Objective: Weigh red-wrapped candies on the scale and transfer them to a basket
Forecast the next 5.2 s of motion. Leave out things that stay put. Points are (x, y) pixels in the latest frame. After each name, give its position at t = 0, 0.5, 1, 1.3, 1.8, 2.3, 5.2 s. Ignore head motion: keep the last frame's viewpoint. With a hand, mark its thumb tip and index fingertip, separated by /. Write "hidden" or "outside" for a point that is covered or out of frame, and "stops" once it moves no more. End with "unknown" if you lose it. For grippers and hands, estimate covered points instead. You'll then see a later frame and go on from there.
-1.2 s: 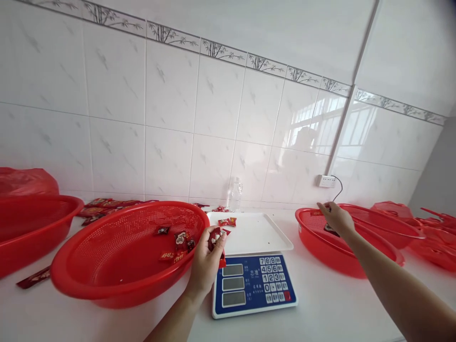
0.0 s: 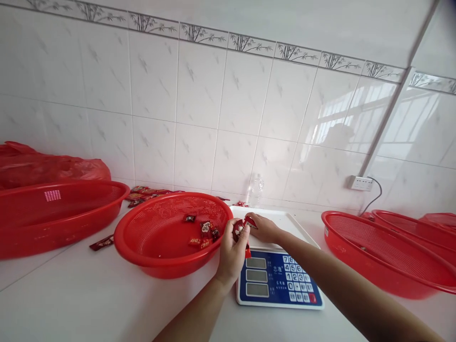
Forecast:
dark red and bright red candy pair: (242, 236) (244, 237) (245, 240) (250, 244) (254, 245) (259, 247) (281, 223)
red wrapped candy: (250, 221) (346, 221) hidden hidden hidden hidden hidden
left hand: (248, 227)/(245, 224) (251, 230)/(248, 227) (253, 233)/(250, 227) (260, 238)/(253, 226) (268, 253)/(252, 218) (262, 242)/(251, 217) (220, 242)/(219, 239)
right hand: (245, 228)/(245, 220) (332, 216)/(333, 213) unknown

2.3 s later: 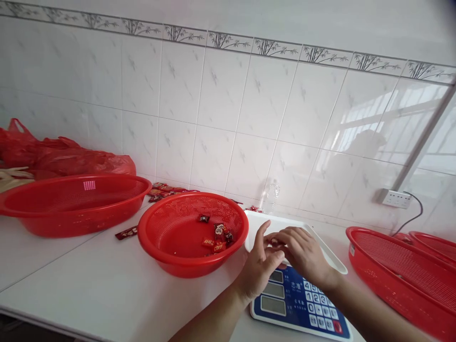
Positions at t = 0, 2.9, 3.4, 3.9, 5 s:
dark red and bright red candy pair: (278, 255) (307, 232) stops
bunch of red and gold candies: (213, 245) hidden hidden (244, 222) (289, 230)
left hand: (282, 251)/(270, 222) (234, 244)/(233, 240) unknown

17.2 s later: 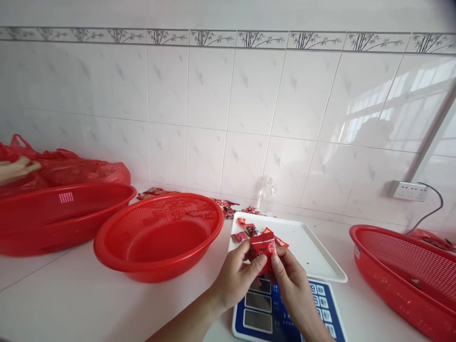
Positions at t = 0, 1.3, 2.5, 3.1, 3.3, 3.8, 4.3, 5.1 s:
large red candy packet: (263, 252) (273, 264) (263, 274) (245, 246) (249, 243) (264, 256) stops
left hand: (267, 258)/(270, 246) (274, 270)/(272, 287) (277, 306)/(281, 276) (255, 254)/(258, 244) (256, 250)/(255, 227) (238, 235)/(244, 226) (230, 230)/(235, 220) (235, 232)/(238, 224)
right hand: (274, 256)/(267, 262) (273, 268)/(261, 282) (268, 286)/(259, 314) (269, 273)/(262, 287) (274, 270)/(271, 278) (256, 263)/(252, 254) (233, 225)/(235, 216) (268, 241)/(268, 231)

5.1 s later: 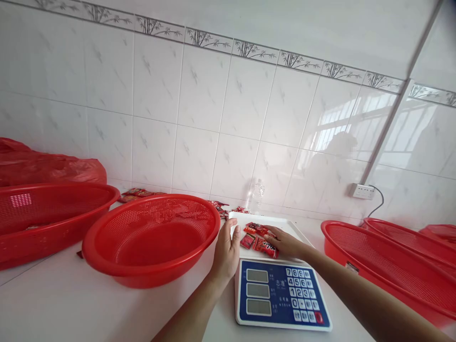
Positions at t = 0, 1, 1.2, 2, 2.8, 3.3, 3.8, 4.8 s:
dark red candy packet: hidden hidden hidden (253, 225) (256, 217) (265, 238) (273, 253) (274, 259)
left hand: (239, 228)/(239, 221) (241, 229)/(242, 223) (241, 229)/(242, 224) (243, 230)/(243, 225) (243, 230)/(244, 225) (263, 252)/(264, 239) (275, 267)/(275, 252) (272, 253)/(271, 263)
right hand: (265, 236)/(262, 227) (266, 227)/(262, 217) (265, 228)/(264, 223) (255, 224)/(256, 221) (255, 213)/(255, 212) (269, 250)/(266, 244) (280, 255)/(278, 261) (275, 260)/(270, 272)

